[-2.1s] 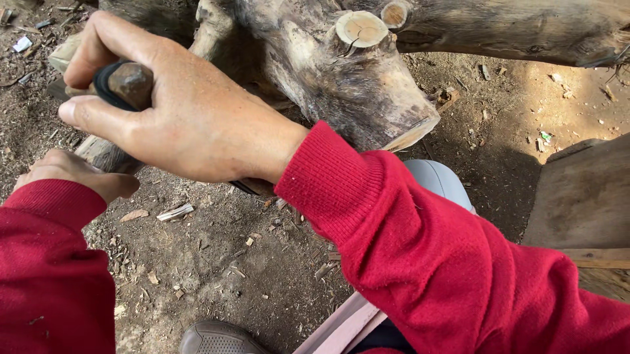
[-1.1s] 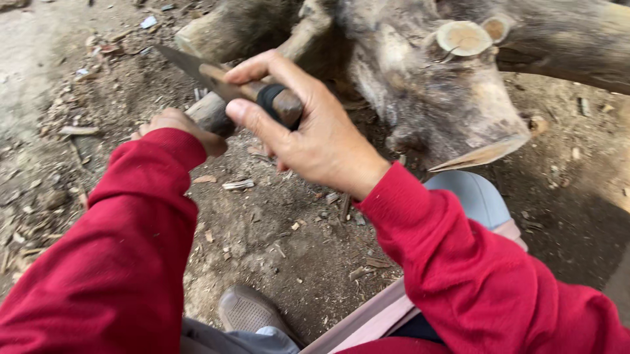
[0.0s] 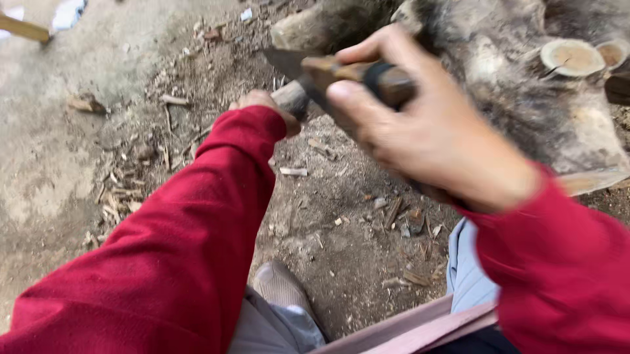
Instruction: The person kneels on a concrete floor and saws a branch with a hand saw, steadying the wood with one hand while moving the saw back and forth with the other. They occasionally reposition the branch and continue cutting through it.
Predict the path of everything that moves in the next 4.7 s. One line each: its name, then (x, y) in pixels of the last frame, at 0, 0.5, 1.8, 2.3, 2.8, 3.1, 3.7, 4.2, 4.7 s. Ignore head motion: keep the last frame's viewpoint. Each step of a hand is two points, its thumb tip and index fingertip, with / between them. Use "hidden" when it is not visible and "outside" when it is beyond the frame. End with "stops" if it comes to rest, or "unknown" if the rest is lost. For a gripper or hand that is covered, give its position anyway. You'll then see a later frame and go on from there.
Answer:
hand saw with wooden handle: (325, 81) (297, 68) (312, 88) (315, 80) (309, 91) (363, 133) (366, 122) (306, 77) (367, 134)
right hand: (342, 99)/(349, 72) (318, 72)/(325, 51) (341, 105)/(349, 75) (327, 85)/(334, 60) (315, 80)/(328, 56) (410, 164)/(412, 128) (397, 159)/(401, 122) (323, 90)/(330, 64) (412, 177)/(414, 143)

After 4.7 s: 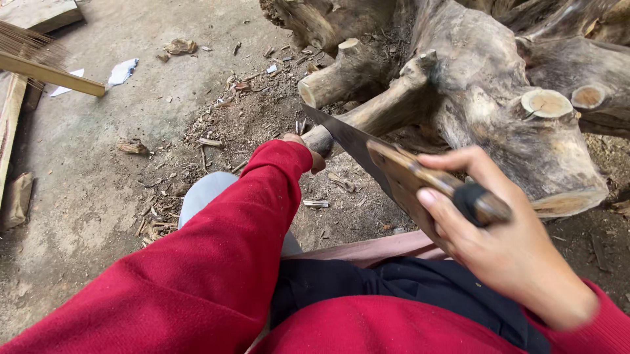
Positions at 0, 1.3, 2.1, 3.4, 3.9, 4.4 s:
hand saw with wooden handle: (386, 167) (360, 151) (385, 168) (386, 161) (396, 177) (388, 161)
right hand: (425, 200)/(425, 173) (377, 165)/(382, 142) (423, 206)/(422, 173) (425, 195)/(427, 164) (442, 213)/(445, 181) (431, 193)/(427, 158)

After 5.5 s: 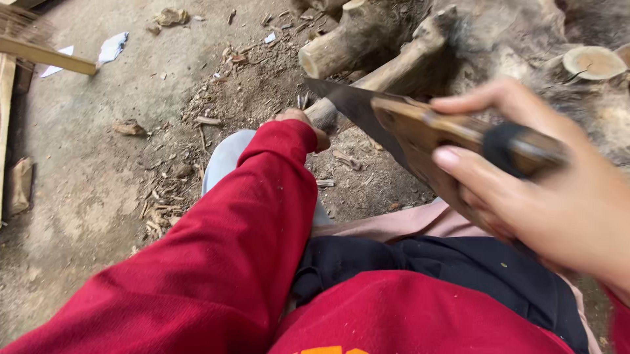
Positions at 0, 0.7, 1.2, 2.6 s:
hand saw with wooden handle: (396, 125) (405, 121) (410, 130) (352, 99)
right hand: (436, 155)/(433, 112) (452, 149)/(448, 107) (463, 154)/(462, 110) (376, 120)/(379, 93)

